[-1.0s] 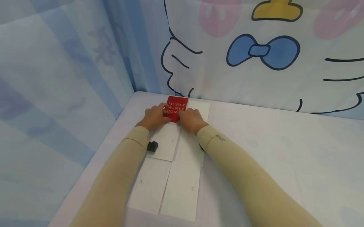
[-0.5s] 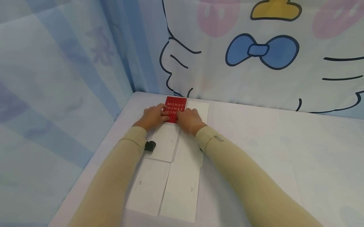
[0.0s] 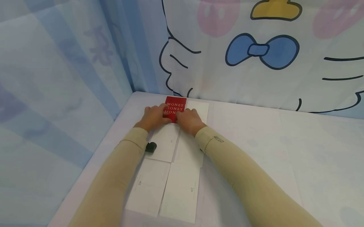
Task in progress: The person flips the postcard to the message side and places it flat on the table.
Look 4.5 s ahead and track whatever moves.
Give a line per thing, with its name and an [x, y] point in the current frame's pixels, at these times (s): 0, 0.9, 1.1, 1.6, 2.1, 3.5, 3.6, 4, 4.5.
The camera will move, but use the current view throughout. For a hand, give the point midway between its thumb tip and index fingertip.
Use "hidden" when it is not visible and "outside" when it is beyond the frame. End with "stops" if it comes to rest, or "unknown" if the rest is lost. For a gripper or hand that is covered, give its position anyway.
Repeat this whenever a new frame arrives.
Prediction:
red and white postcard: [174, 110] [174, 107] [171, 107] [169, 103] [168, 103] [172, 108] stops
left hand: [171, 114] [170, 110] [164, 108] [162, 100] [159, 95] [168, 110] [168, 110] [169, 112] [169, 113]
right hand: [180, 121] [179, 118] [179, 115] [183, 102] [183, 102] [180, 114] [181, 114] stops

